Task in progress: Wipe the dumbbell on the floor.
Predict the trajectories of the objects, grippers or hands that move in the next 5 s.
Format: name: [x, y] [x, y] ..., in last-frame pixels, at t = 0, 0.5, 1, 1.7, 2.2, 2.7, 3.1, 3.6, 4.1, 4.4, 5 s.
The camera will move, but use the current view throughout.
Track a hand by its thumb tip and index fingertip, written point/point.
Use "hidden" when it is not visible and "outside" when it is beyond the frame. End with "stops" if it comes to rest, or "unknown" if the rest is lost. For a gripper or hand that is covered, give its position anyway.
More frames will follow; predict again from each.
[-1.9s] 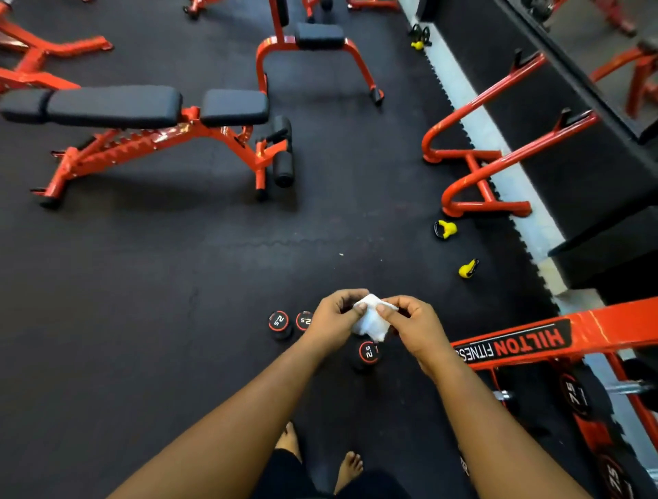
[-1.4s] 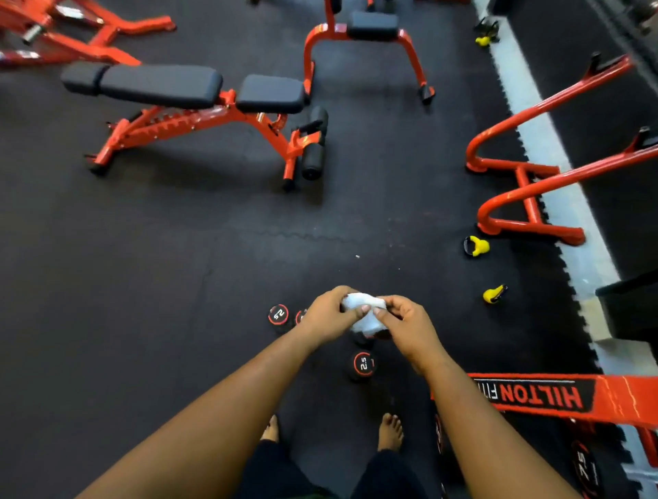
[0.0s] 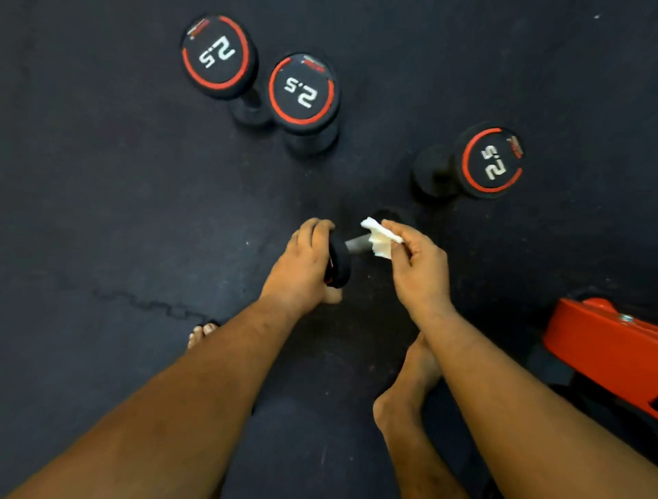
white wipe: [380, 237] [314, 249] [340, 237] [319, 243] [340, 274] [349, 252] [345, 252] [334, 243] [315, 257] [318, 269] [317, 268]
black 2.5 dumbbell with red ring: [359, 245] [338, 249] [331, 254] [335, 251] stops
left hand: [337, 299]/[329, 227] [300, 294]/[286, 234] [300, 293]/[284, 234] [301, 292]/[285, 234] [300, 292]/[284, 235] [301, 292]/[283, 236] [300, 291]/[284, 235] [300, 290]/[284, 235] [297, 287]/[284, 235] [297, 288]/[284, 235] [301, 291]/[284, 235]
right hand: [395, 245]/[385, 220] [315, 284]/[306, 253] [341, 258]/[332, 228] [320, 269]/[310, 238] [341, 274]/[343, 263] [351, 235]/[352, 235] [352, 233]/[348, 232] [342, 231]/[337, 231] [319, 258]/[312, 254] [318, 268]/[313, 260] [325, 267]/[319, 261]

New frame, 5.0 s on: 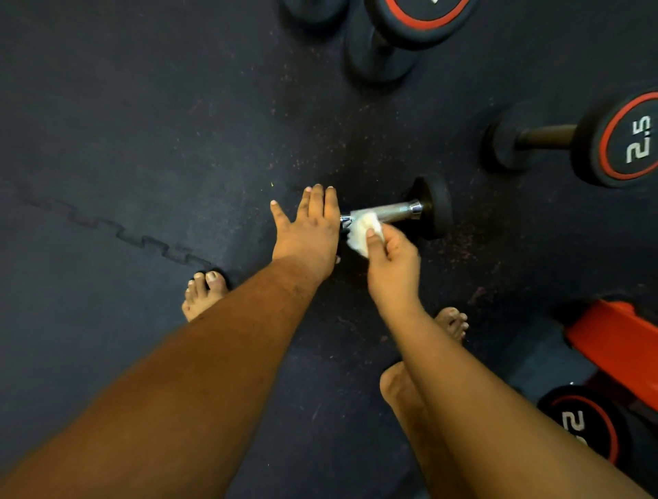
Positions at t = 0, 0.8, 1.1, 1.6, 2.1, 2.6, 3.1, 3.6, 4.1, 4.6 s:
white wipe: [363, 233] [370, 203] [378, 174] [396, 150] [568, 219] [578, 227] [384, 226] [376, 228] [383, 220] [383, 217]
black 2.5 dumbbell with red ring: [381, 214] [379, 210] [392, 203] [344, 123] [338, 131] stops
black 2.5 dumbbell with red ring: [553, 137] [553, 137] [553, 137] [553, 137] [553, 137] [493, 165] [386, 218] [393, 218] stops
left hand: [334, 254]/[325, 184] [334, 256]/[327, 182] [362, 255]/[360, 160] [350, 185]/[349, 50] [554, 220]/[631, 108] [546, 233]/[590, 133] [367, 282]/[347, 217] [360, 280]/[338, 208] stops
right hand: [374, 233]/[365, 223] [370, 239]/[356, 207] [390, 222]/[384, 187] [405, 175]/[400, 141] [576, 233]/[570, 208] [586, 248]/[584, 220] [397, 251]/[388, 220] [377, 264]/[369, 226] [381, 260]/[373, 218] [383, 252]/[370, 217]

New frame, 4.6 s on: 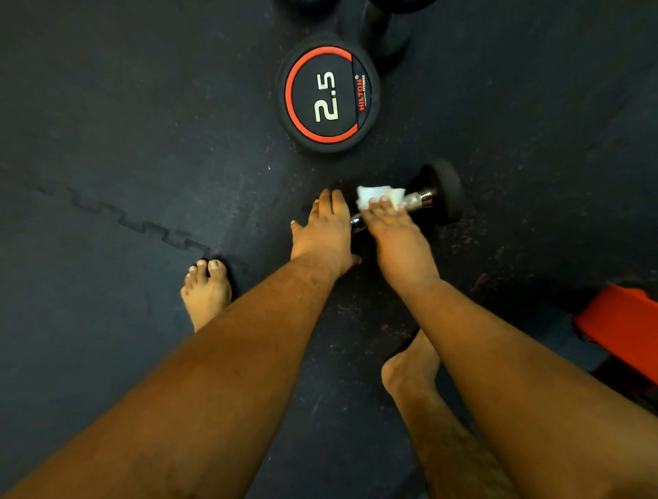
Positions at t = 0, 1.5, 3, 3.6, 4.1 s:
white wipe: [379, 197] [377, 206] [388, 191] [397, 245] [409, 204]
right hand: [380, 233]/[366, 196] [381, 200]/[380, 196] [398, 232]/[391, 190] [402, 245]/[399, 233] [415, 190]/[414, 187]

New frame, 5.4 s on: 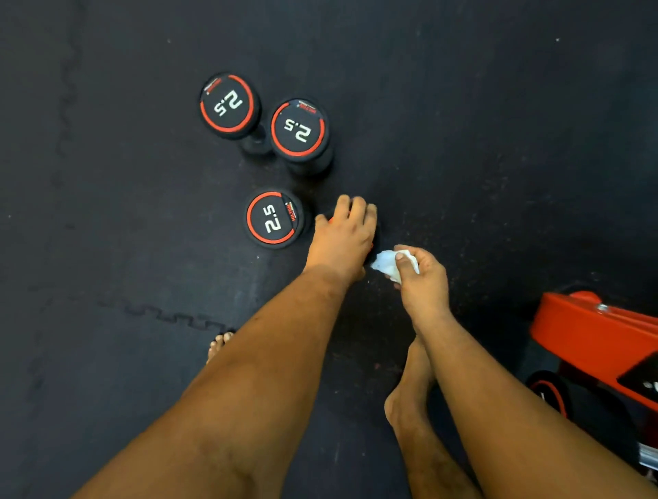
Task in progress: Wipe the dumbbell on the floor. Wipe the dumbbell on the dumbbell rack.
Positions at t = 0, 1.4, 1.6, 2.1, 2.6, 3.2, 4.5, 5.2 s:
black 2.5 dumbbell with red ring: [352, 235] [356, 258] [356, 258] [356, 258] [356, 258] [356, 258] [356, 258] hidden

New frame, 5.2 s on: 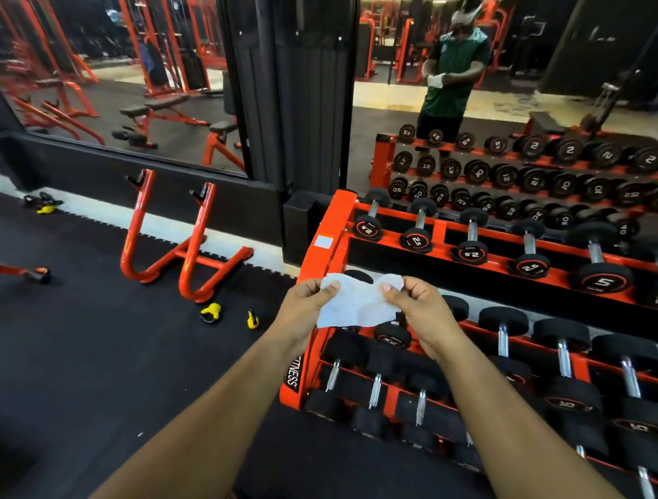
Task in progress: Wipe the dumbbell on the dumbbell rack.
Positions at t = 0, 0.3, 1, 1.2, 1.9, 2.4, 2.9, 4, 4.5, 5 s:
white wipe: [358, 300] [359, 289] [374, 276] [373, 285] [393, 276] [393, 284] [393, 272] [356, 280] [354, 263] [392, 227]
left hand: [336, 285]/[340, 290] [331, 275]/[322, 256] [345, 241]/[348, 246] [361, 241]/[360, 242] [353, 260]/[381, 280] [377, 275]/[380, 274] [369, 264]/[375, 256] [354, 267]/[364, 232] [343, 259]/[348, 260] [382, 221]/[389, 213]
right hand: [384, 285]/[378, 283] [391, 276]/[390, 271] [420, 253]/[431, 242] [435, 251]/[437, 240] [402, 266]/[404, 270] [409, 270]/[402, 269] [414, 268]/[407, 259] [365, 278]/[360, 267] [365, 258]/[358, 259] [406, 224]/[400, 220]

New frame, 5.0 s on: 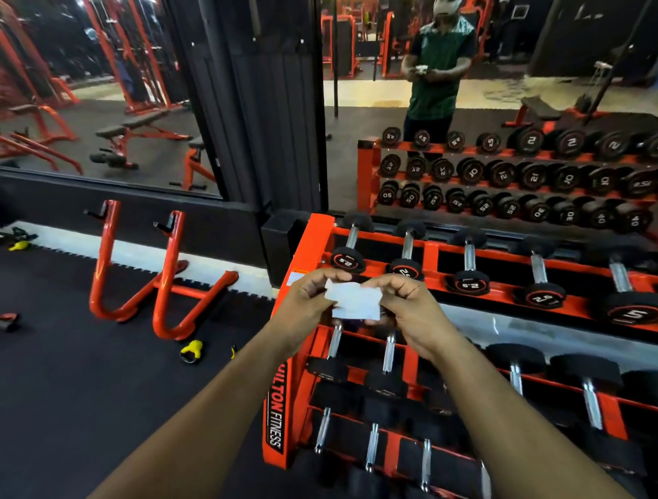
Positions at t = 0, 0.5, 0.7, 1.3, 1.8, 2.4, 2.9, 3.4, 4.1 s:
white wipe: [354, 300] [367, 264] [357, 253] [344, 239] [359, 241] [347, 243] [347, 230] stops
left hand: [340, 293]/[348, 282] [363, 265]/[364, 253] [353, 254]/[349, 236] [337, 234]/[342, 237] [347, 244]/[341, 243] [357, 251]/[332, 238] stops
right hand: [374, 295]/[364, 290] [374, 256]/[380, 248] [364, 253]/[362, 235] [345, 244]/[347, 237] [364, 238]/[362, 235] [360, 254]/[345, 251] [362, 237]/[344, 229] [358, 238]/[345, 233] [357, 236]/[346, 227]

